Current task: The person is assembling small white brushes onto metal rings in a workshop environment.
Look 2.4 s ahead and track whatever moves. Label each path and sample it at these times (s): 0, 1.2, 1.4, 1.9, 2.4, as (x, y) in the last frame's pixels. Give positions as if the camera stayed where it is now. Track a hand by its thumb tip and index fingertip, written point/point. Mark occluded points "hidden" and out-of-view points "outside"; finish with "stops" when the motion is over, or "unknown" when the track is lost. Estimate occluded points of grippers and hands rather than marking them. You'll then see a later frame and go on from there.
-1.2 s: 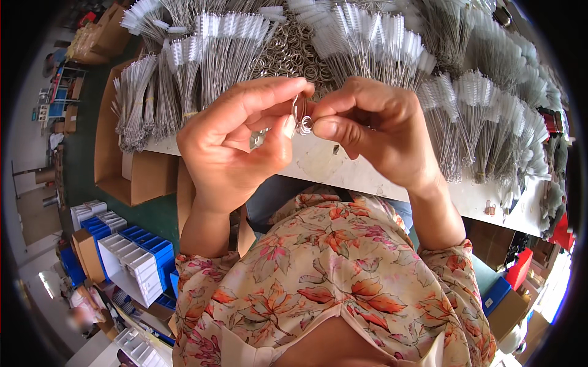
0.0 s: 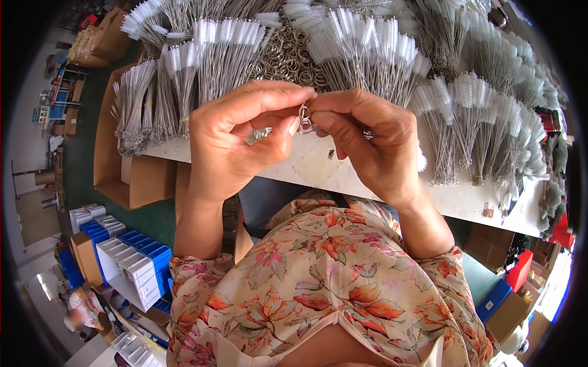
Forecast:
metal ring with a set of white brushes: (366, 136) (352, 161) stops
white wire brush: hidden hidden (393, 22) (463, 110) (450, 123)
left hand: (292, 121)/(304, 92) (168, 57)/(172, 57) (165, 85)/(161, 92) (150, 94)/(153, 96) (119, 69)/(119, 63)
right hand: (323, 120)/(319, 108) (365, 52)/(370, 50) (388, 34)/(386, 36) (460, 108)/(460, 107) (519, 107)/(514, 103)

